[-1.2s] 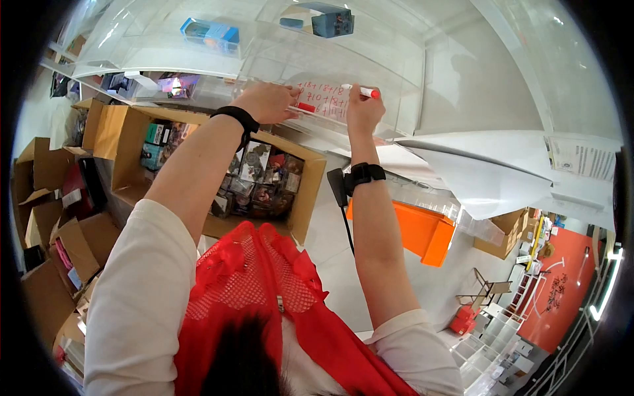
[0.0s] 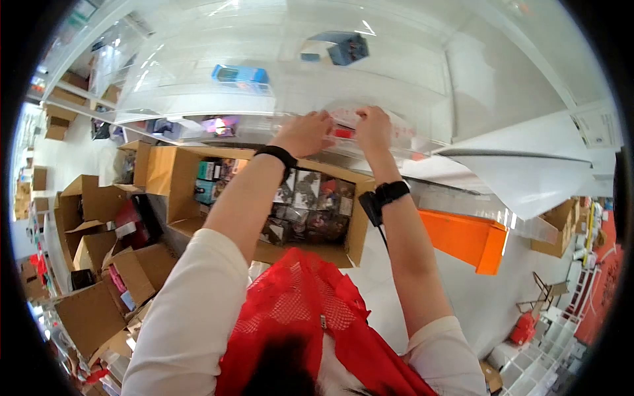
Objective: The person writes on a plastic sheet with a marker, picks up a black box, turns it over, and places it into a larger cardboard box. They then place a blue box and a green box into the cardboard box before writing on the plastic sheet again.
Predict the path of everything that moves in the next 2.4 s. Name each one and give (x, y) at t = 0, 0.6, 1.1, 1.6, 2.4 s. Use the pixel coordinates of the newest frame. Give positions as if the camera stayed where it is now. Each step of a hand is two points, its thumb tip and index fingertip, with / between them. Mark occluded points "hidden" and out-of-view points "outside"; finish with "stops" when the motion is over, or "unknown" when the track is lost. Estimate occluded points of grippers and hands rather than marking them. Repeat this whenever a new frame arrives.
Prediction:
red and white marker: (355, 114) hidden hidden hidden (363, 77)
clear plastic bin with red writing: (352, 94) (337, 90) (354, 94) (368, 77) (358, 58)
left hand: (332, 142)/(326, 128) (324, 159)/(328, 143) (325, 145)/(324, 136) (336, 112)/(333, 105) (232, 149)/(244, 131)
right hand: (362, 117)/(359, 113) (350, 137)/(354, 128) (350, 150)/(355, 145) (361, 117)/(366, 113) (360, 111)/(365, 100)

